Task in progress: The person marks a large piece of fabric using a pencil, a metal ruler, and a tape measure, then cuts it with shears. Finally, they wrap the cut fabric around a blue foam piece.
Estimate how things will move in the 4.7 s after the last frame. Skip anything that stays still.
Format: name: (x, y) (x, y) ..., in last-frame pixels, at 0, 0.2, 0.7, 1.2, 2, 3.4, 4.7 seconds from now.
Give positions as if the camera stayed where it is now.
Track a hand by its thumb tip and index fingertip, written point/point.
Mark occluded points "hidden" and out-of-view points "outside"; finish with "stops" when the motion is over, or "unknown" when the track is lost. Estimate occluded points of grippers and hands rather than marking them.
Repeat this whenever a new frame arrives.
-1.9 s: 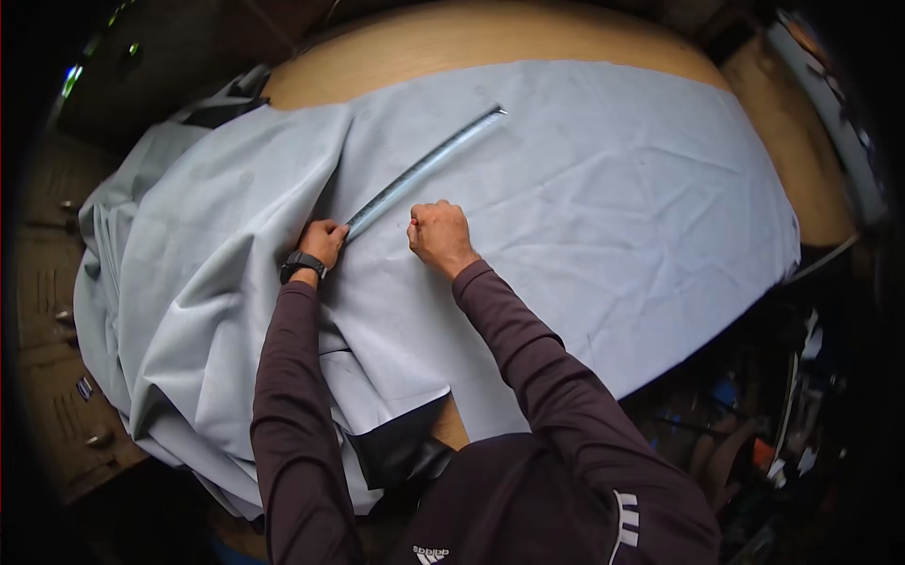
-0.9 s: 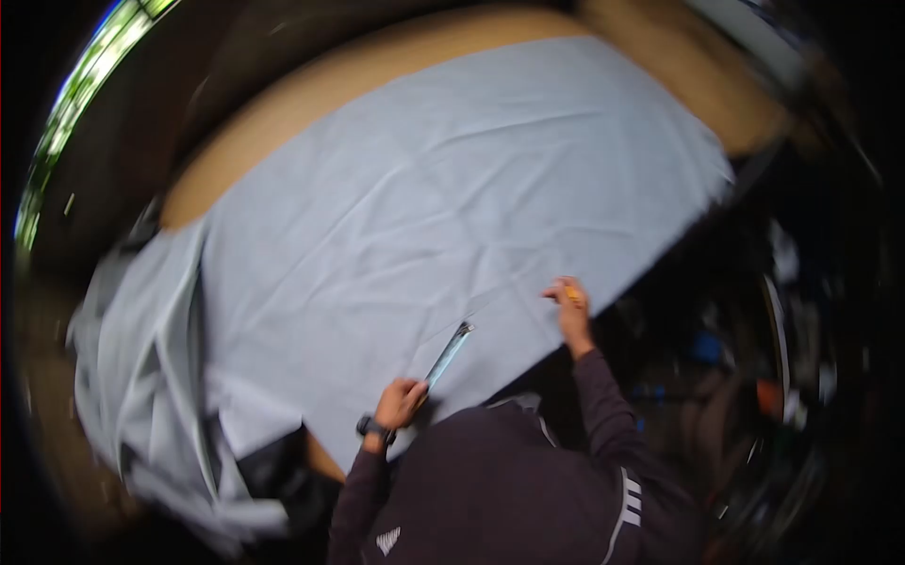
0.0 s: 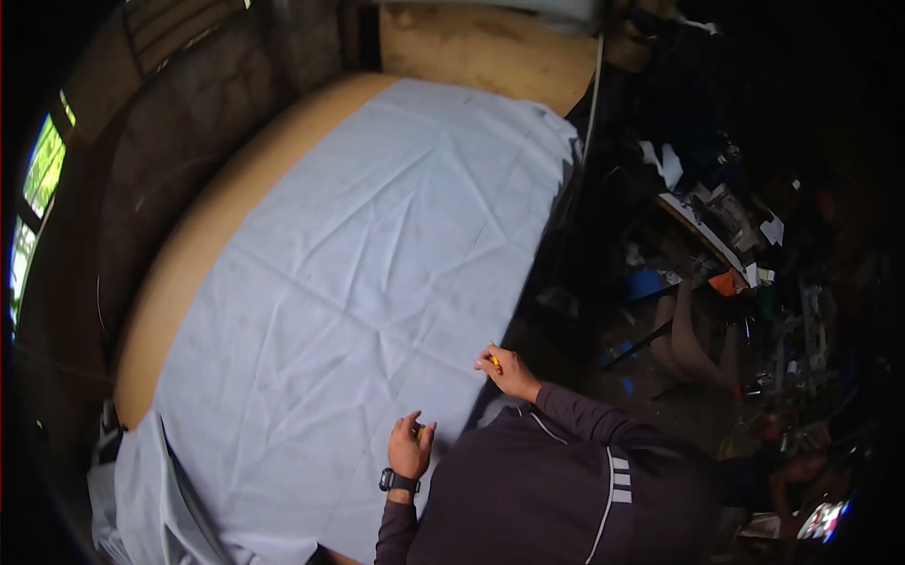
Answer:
yellow pencil: (495, 362) hidden hidden hidden (288, 558) (209, 466) (221, 466)
yellow and black tape measure: (419, 431) (451, 373) (479, 304) (462, 303) (476, 309) stops
long metal ruler: (594, 106) (594, 106) (597, 91) (598, 135) (471, 454) (229, 562) outside
left hand: (433, 426)/(419, 413) (468, 369)/(458, 354) (492, 282)/(485, 276) (498, 280)/(481, 272) (506, 444)/(455, 445) (392, 564)/outside outside
right hand: (479, 362)/(483, 363) (524, 302)/(530, 295) (582, 135)/(593, 134) (590, 133)/(588, 141) (656, 539)/(350, 563) (220, 480)/(211, 474) (226, 479)/(218, 471)

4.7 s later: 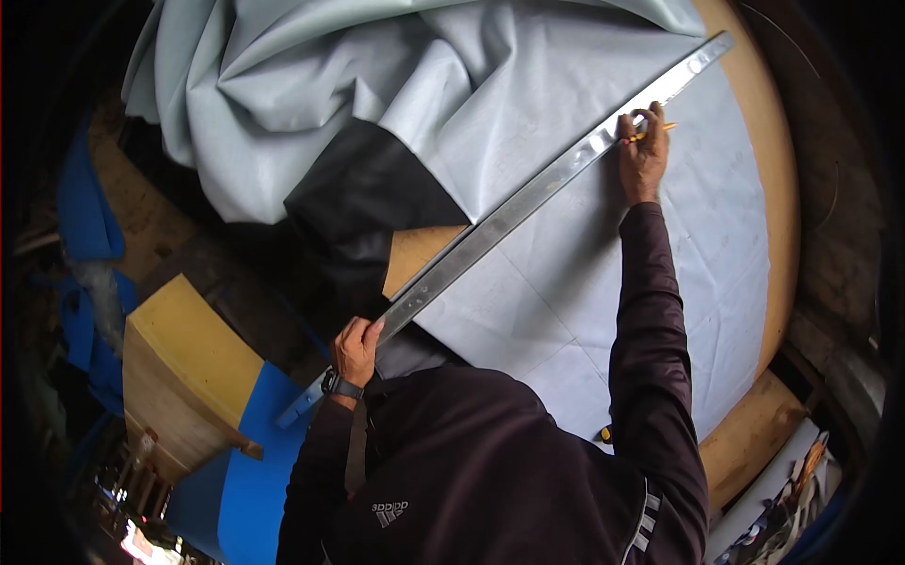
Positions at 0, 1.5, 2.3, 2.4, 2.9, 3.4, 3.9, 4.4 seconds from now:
yellow pencil: (648, 133) (649, 134) (657, 136) (657, 134) (656, 134) (673, 140) (506, 200) (617, 97)
long metal ruler: (509, 216) (508, 214) (569, 166) (569, 166) (556, 175) (520, 201) (546, 179) (571, 158)
left hand: (380, 321)/(371, 329) (378, 319)/(368, 325) (376, 320)/(366, 330) (377, 320)/(367, 330) (562, 260)/(577, 241) (591, 188)/(604, 153) (592, 187)/(599, 150) (583, 192)/(600, 160)
right hand: (623, 119)/(637, 114) (621, 119)/(641, 112) (624, 121)/(645, 115) (624, 121)/(645, 116) (623, 118)/(645, 114) (676, 129)/(661, 120) (487, 206)/(494, 199) (600, 110)/(602, 109)

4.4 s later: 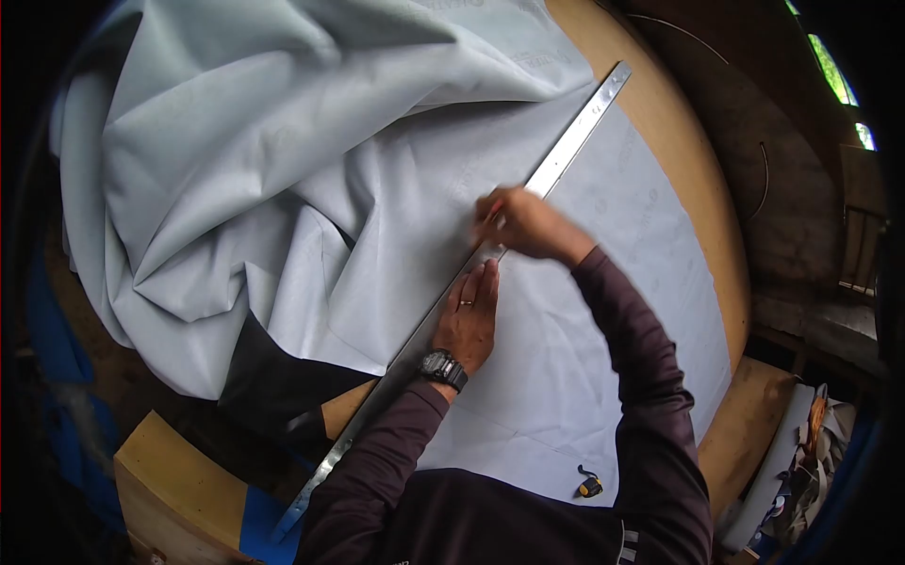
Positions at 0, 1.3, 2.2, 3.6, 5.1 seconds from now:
yellow pencil: (493, 209) hidden (657, 444) (644, 470) (475, 468)
yellow and black tape measure: (590, 486) (590, 486) (590, 486) (590, 486) (423, 465)
long metal ruler: (464, 280) (550, 194) (719, 471) (642, 482) (570, 527)
left hand: (483, 310)/(493, 273) (487, 309)/(486, 270) (614, 478)/(625, 447) (562, 466)/(582, 453) (464, 508)/(447, 484)
right hand: (477, 231)/(480, 227) (480, 257)/(489, 248) (644, 461)/(654, 453) (626, 477)/(638, 469) (477, 486)/(484, 483)

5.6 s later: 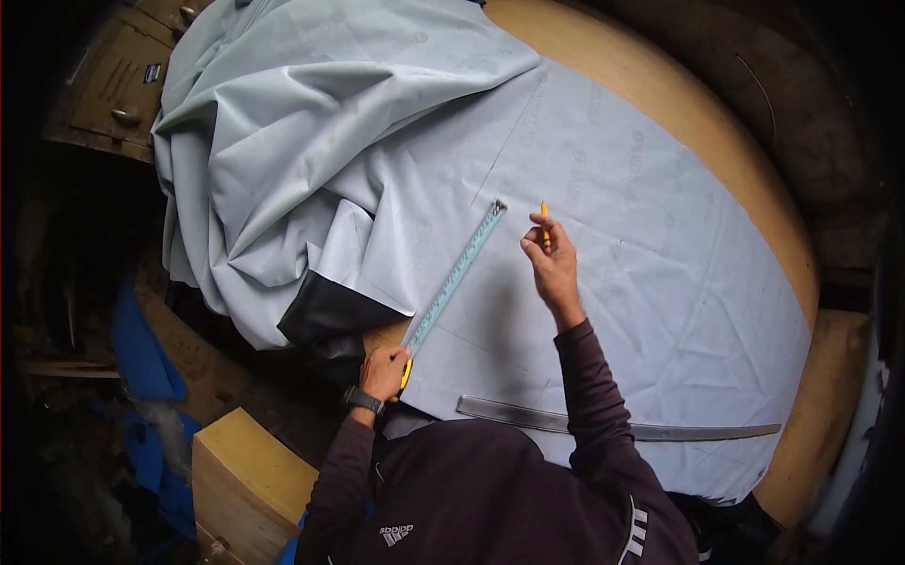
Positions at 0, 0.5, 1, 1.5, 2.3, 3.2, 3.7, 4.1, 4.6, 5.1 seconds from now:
yellow pencil: (546, 226) (507, 274) (472, 230) (473, 229) (477, 222) (477, 223) (477, 223) (509, 217) (564, 192) (529, 161)
yellow and black tape measure: (409, 360) (413, 342) (415, 343) (405, 359) (407, 339) (405, 338) (405, 336) (406, 328) (408, 323) (407, 332)
left hand: (408, 351)/(405, 354) (414, 322)/(411, 327) (417, 322)/(414, 327) (403, 342)/(395, 345) (408, 327)/(400, 335) (406, 327)/(397, 335) (409, 324)/(397, 334) (408, 324)/(397, 335) (406, 320)/(397, 327) (407, 324)/(395, 335)
right hand: (523, 240)/(529, 220) (498, 275)/(498, 282) (485, 238)/(473, 219) (486, 236)/(474, 217) (486, 232)/(477, 212) (486, 231)/(478, 212) (487, 232)/(479, 211) (498, 224)/(496, 215) (559, 183)/(549, 186) (523, 157)/(518, 159)

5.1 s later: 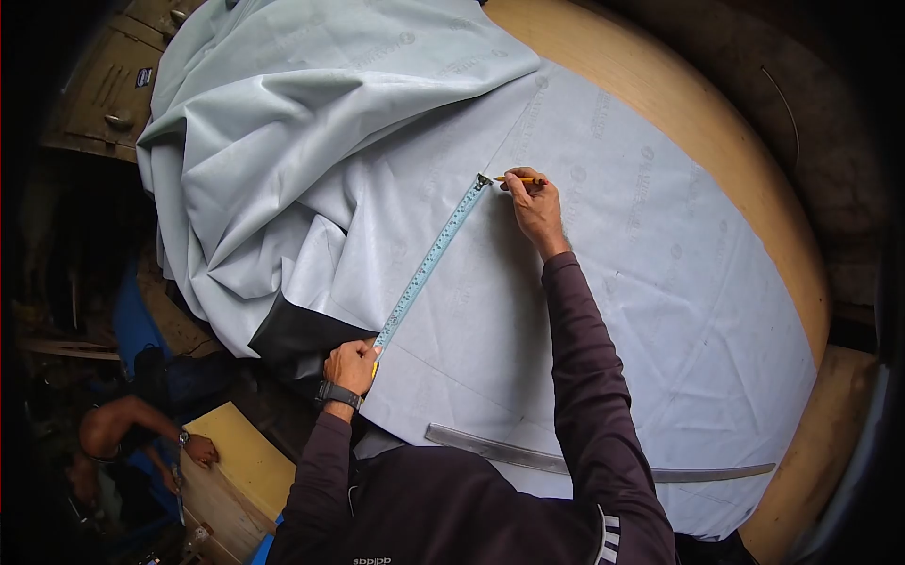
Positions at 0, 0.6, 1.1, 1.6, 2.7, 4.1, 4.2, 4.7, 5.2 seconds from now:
yellow pencil: (518, 179) (513, 182) (563, 256) (636, 472) (721, 382) stops
yellow and black tape measure: (378, 356) (376, 359) (368, 385) (386, 430) (490, 415) stops
long metal ruler: (563, 466) (563, 466) (563, 466) (629, 477) (605, 297) (655, 335) (654, 335) (643, 337) (622, 309)
left hand: (378, 348)/(367, 357) (379, 348)/(367, 356) (370, 370)/(368, 363) (397, 419)/(389, 418) (460, 185)/(451, 165) stops
right hand: (510, 175)/(506, 176) (500, 177)/(500, 175) (560, 263)/(560, 256) (616, 489)/(627, 476) (701, 391)/(717, 375) (707, 382)/(723, 369) stops

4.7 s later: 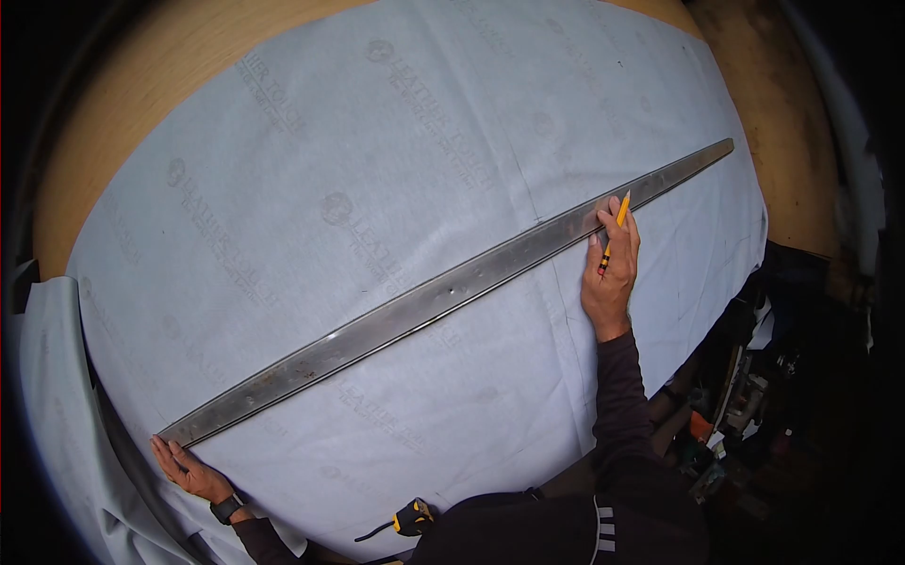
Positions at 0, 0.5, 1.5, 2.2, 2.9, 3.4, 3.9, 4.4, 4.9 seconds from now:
yellow pencil: (617, 229) (618, 226) (618, 224) (616, 225) (155, 424) (350, 291) (595, 167) (644, 390) (629, 457)
long metal ruler: (455, 287) (359, 338) (246, 405) (330, 339) (293, 430) (372, 321) (478, 285) (554, 326) (480, 551)
right hand: (597, 239)/(600, 211) (603, 241)/(600, 214) (600, 231)/(596, 207) (598, 235)/(596, 209) (144, 426)/(158, 418) (160, 431)/(155, 417) (595, 183)/(599, 193) (639, 391)/(633, 378) (625, 461)/(619, 446)

